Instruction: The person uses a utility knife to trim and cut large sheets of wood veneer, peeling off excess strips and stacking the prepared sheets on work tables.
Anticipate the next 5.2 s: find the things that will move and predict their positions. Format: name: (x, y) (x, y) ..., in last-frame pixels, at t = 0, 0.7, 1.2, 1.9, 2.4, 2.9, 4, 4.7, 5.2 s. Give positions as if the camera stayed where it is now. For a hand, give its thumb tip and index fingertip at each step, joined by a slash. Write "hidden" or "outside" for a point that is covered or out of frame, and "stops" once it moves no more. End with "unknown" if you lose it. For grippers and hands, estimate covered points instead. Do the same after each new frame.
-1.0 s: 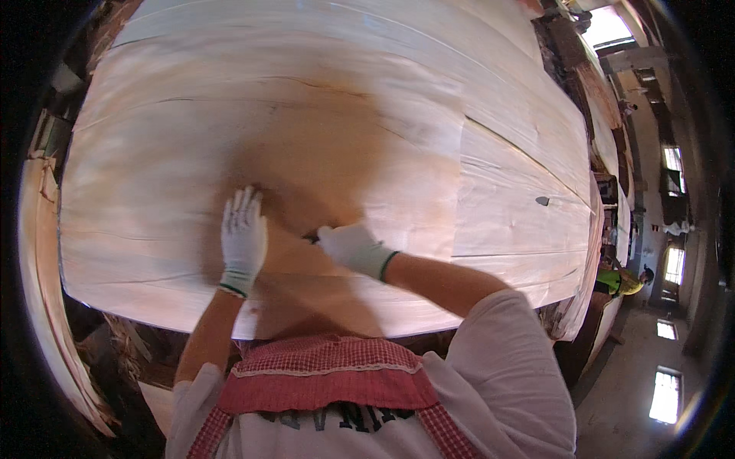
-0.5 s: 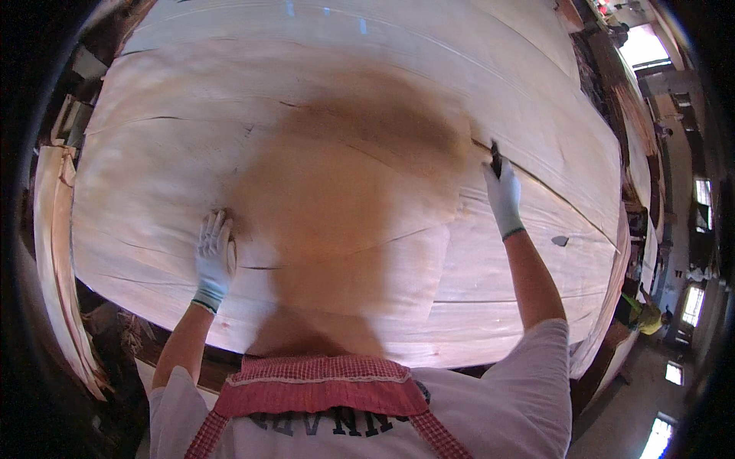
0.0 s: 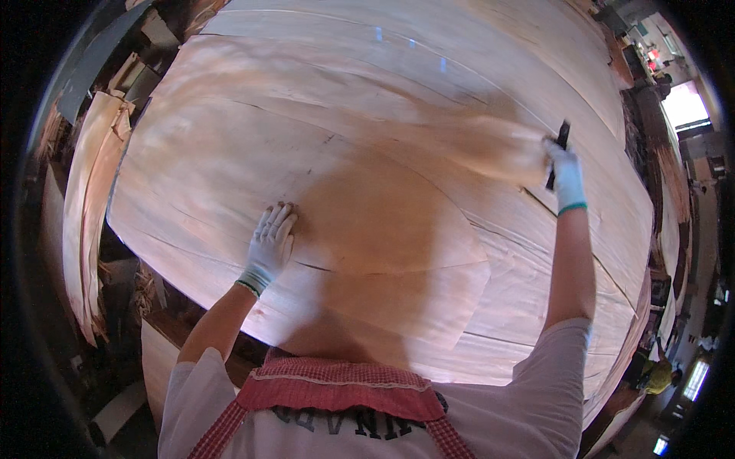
black utility knife: (558, 155) (446, 213) (371, 321) (460, 347) (460, 363) outside (640, 347) (593, 315) (563, 285)
long veneer offcut: (379, 115) (324, 59) (422, 263) (422, 263) (422, 263) (422, 263) hidden hidden hidden
long tapered veneer strip: (316, 298) (316, 298) (316, 298) (340, 287) (330, 268) (375, 381) (610, 280) (519, 256) (516, 258)
wide rounded veneer sheet: (310, 189) (310, 189) (310, 189) (379, 204) (310, 180) (290, 170) (370, 231) stops
left hand: (291, 236)/(292, 215) (299, 234)/(298, 211) (308, 235)/(308, 212) (309, 230)/(307, 204) (305, 235)/(298, 211) (314, 224)/(306, 200) (614, 297)/(625, 290) (561, 297)/(565, 281) (563, 288)/(566, 277)
right hand: (546, 138)/(548, 142) (430, 212)/(433, 211) (367, 320)/(383, 298) (457, 349)/(463, 348) (464, 346)/(458, 350) outside (645, 336)/(643, 336) (600, 307)/(594, 306) (565, 297)/(565, 294)

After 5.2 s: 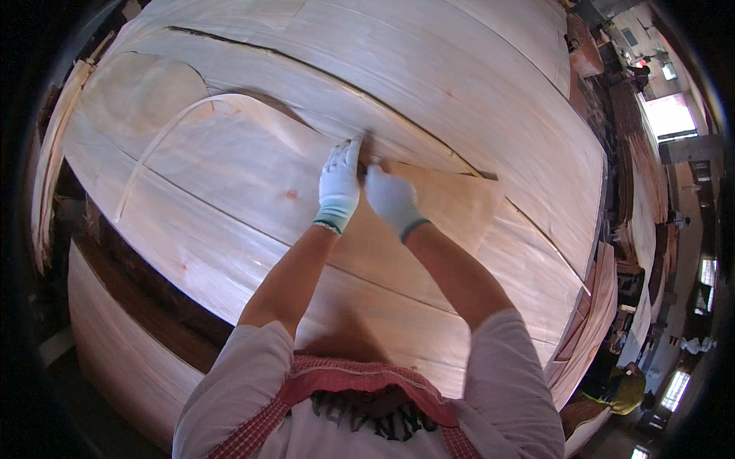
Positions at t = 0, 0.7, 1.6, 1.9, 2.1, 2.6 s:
black utility knife: (371, 165) (392, 161) (511, 211) (508, 201) (512, 202) (448, 375)
long tapered veneer strip: (324, 149) (319, 151) (326, 144) (316, 138) (308, 131) (306, 146)
left hand: (360, 163)/(359, 144) (378, 174)/(364, 145) (381, 176)/(376, 165) (370, 187)/(371, 178) (374, 187)/(375, 174) (368, 178)/(369, 177)
right hand: (378, 185)/(384, 183) (402, 172)/(409, 169) (502, 200)/(504, 200) (493, 192)/(501, 187) (499, 199)/(500, 199) (436, 352)/(446, 352)

